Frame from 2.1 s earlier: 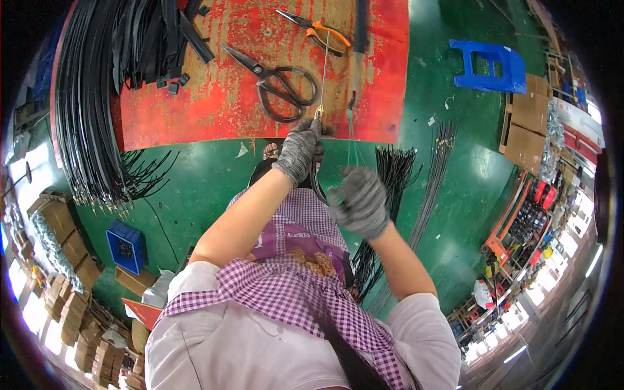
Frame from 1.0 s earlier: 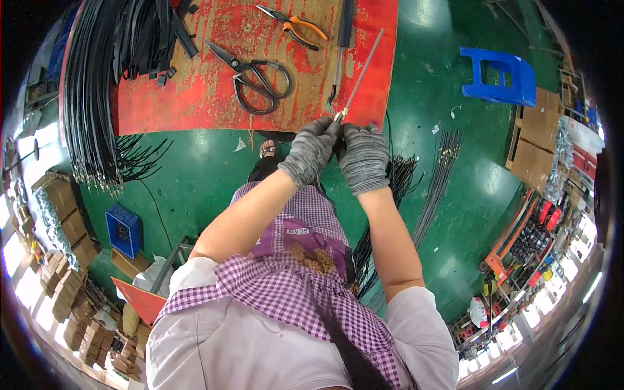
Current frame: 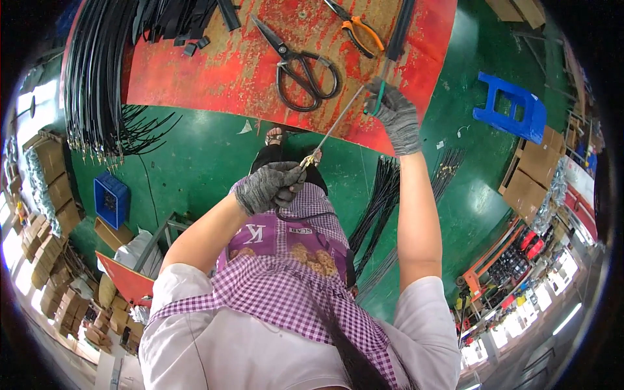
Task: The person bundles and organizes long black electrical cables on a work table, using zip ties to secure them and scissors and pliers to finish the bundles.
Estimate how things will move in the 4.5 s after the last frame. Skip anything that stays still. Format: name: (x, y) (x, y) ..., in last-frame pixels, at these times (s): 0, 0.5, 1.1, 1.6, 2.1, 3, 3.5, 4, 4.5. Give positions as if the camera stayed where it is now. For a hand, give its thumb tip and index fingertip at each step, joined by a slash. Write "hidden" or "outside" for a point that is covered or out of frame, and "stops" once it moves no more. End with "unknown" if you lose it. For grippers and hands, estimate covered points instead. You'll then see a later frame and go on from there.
black and gray cable bunch with brass fittings: (308, 161) (329, 153) (380, 159) (399, 178) (332, 111) (405, 206) (417, 210) (411, 220) (419, 224)
pull wire with green cord loop: (379, 96) (349, 118) (370, 135) (391, 145) (390, 150) (388, 158) (402, 161) (403, 167) (409, 169)
left hand: (300, 168)/(300, 178) (326, 158)/(323, 171) (369, 162)/(370, 165) (398, 201)/(394, 202) outside (386, 210)/(391, 208) (397, 225)/(399, 222) (398, 231)/(396, 214) (397, 232)/(393, 214)
right hand: (369, 101)/(371, 86) (350, 133)/(343, 115) (366, 171)/(377, 149) (340, 219)/(346, 199) (365, 239)/(365, 238) (387, 228)/(392, 215) (403, 223)/(405, 205) (401, 227)/(395, 214) (408, 235)/(401, 217)

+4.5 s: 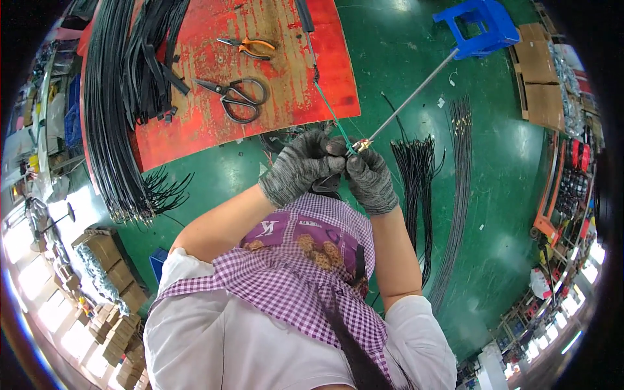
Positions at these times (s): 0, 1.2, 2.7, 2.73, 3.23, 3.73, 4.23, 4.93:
black and gray cable bunch with brass fittings: (361, 146) (338, 181) (336, 184) (336, 184) (334, 178) (324, 151) (317, 130) (313, 109)
pull wire with green cord loop: (330, 109) (313, 119) (317, 125) (318, 125) (303, 133) (294, 137) (295, 133) (281, 97)
long black cable sleeve: (304, 16) outside (300, 29) (301, 29) (289, 30) (290, 42) stops
left hand: (339, 163)/(330, 151) (292, 8)/(303, 15) (299, 1)/(306, 10) (297, 2)/(304, 11) (292, 11)/(294, 25) (294, 21)/(295, 37) (293, 24)/(296, 39) (297, 19)/(299, 35)
right hand: (349, 159)/(338, 149) (333, 196)/(330, 208) (338, 192)/(331, 200) (338, 191)/(332, 199) (336, 185)/(332, 195) (327, 158)/(321, 169) (319, 140)/(315, 150) (314, 117)/(313, 130)

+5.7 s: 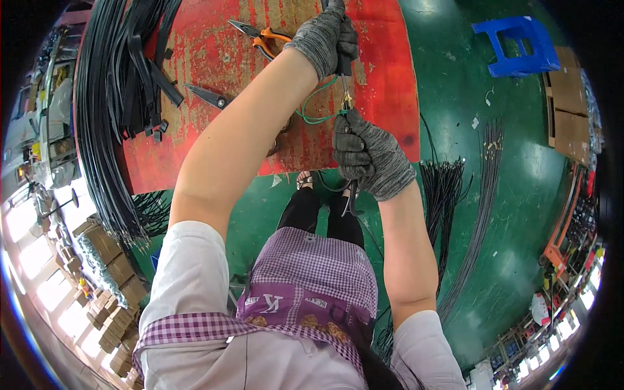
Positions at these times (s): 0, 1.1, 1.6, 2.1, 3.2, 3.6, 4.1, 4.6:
orange-handled pliers: (261, 37) (261, 37) (261, 37) (261, 37) (288, 44) (359, 150) (355, 128) (363, 144)
black and gray cable bunch with brass fittings: (347, 105) (346, 100) (345, 151) (343, 117) (360, 172) (354, 147) (350, 166) (333, 173)
long black cable sleeve: (339, 44) (333, 38) (335, 16) (315, 10) (338, 13) (342, 31) (338, 30) (337, 38)
left hand: outside/(341, 20) (341, 9)/(345, 32) (348, 11)/(348, 34) (334, 14)/(340, 39) (359, 97)/(368, 86) (363, 109)/(365, 78) (362, 111)/(360, 75) (346, 133)/(338, 107)
right hand: (356, 111)/(346, 127) (346, 104)/(340, 122) (338, 114)/(330, 119) (340, 136)/(333, 141) (309, 82)/(319, 65) (377, 194)/(359, 161) (380, 151)/(357, 140) (363, 167)/(362, 164)

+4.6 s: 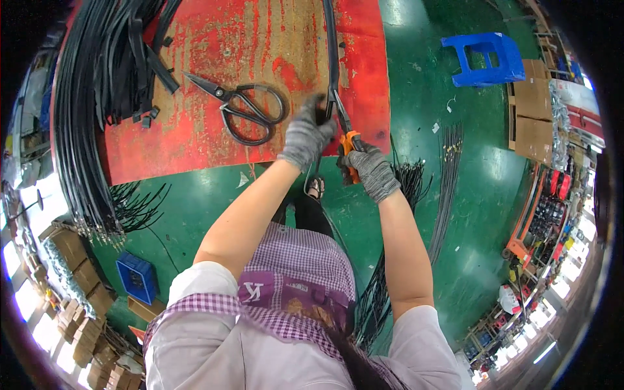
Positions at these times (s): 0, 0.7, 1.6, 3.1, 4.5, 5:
orange-handled pliers: (348, 136) (336, 148) (330, 132) (325, 133) (306, 123) (316, 130)
black and gray cable bunch with brass fittings: (317, 164) (314, 178) (305, 187) (293, 180) (284, 179) (285, 186)
long black cable sleeve: (331, 47) (332, 73) (333, 54) (351, 3) outside outside
left hand: (330, 128)/(324, 106) (313, 194)/(302, 186) (315, 217)/(317, 217) (314, 239)/(321, 232) (303, 226)/(307, 221) (297, 243)/(305, 244)
right hand: (344, 158)/(342, 156) (325, 161)/(323, 168) (321, 148)/(318, 157) (321, 152)/(316, 158) (305, 138)/(300, 144) (311, 145)/(311, 153)

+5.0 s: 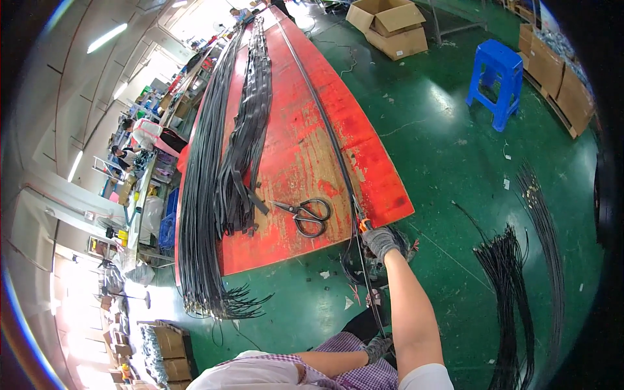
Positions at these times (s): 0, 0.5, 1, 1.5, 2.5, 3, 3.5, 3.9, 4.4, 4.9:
black and gray cable bunch with brass fittings: (370, 288) (362, 288) (371, 286) (365, 278) (366, 283) (363, 290) (366, 284) (359, 271) (363, 251) (356, 234)
long black cable sleeve: (320, 105) (310, 109) (318, 103) (314, 107) (330, 116) (332, 122) (336, 124) (328, 127) (334, 128) (333, 137)
left hand: (386, 339)/(393, 338) (379, 335)/(386, 332) (389, 347)/(394, 341) (374, 336)/(380, 332) (387, 334)/(391, 332) (384, 354)/(392, 351) (383, 331)/(392, 327) (378, 302)/(381, 300) (367, 284)/(370, 282) (355, 199)/(339, 191)
right hand: (363, 235)/(364, 241) (355, 234)/(353, 243) (366, 233)/(367, 243) (358, 232)/(360, 241) (367, 232)/(366, 235) (363, 231)/(363, 240) (364, 235)/(364, 238) (361, 237)/(362, 238) (364, 239)/(364, 240) (376, 240)/(380, 241)

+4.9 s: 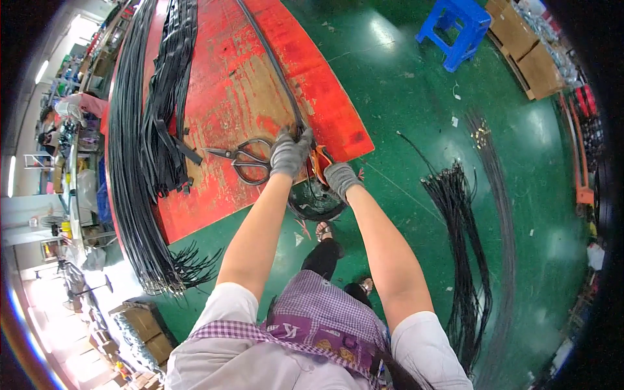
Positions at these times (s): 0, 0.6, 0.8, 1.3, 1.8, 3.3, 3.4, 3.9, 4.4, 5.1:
orange-handled pliers: (319, 158) (306, 128) (312, 138) (308, 116) (321, 134) (311, 127) (314, 134) (324, 134) (330, 135) (326, 129)
black and gray cable bunch with brass fittings: (309, 175) (297, 158) (293, 164) (293, 152) (308, 166) hidden hidden hidden hidden (317, 153)
long black cable sleeve: (276, 66) (242, 25) (250, 31) (259, 43) (273, 59) (228, 11) (229, 19) (245, 23) (251, 31) (264, 57)
left hand: (305, 135)/(285, 127) (287, 98)/(290, 101) (284, 99)/(287, 103) (292, 100)/(296, 101) (306, 121)/(309, 119) (298, 116)/(297, 119) (297, 118)/(298, 121) (301, 134)/(309, 128) (320, 131)/(319, 135) (308, 131)/(312, 128)
right hand: (330, 180)/(334, 180) (315, 161)/(321, 159) (316, 161)/(314, 160) (302, 127)/(305, 128) (318, 145)/(319, 145) (321, 137)/(315, 141) (318, 144)/(316, 147) (327, 149)/(328, 150) (332, 148)/(331, 149) (329, 143)/(330, 142)

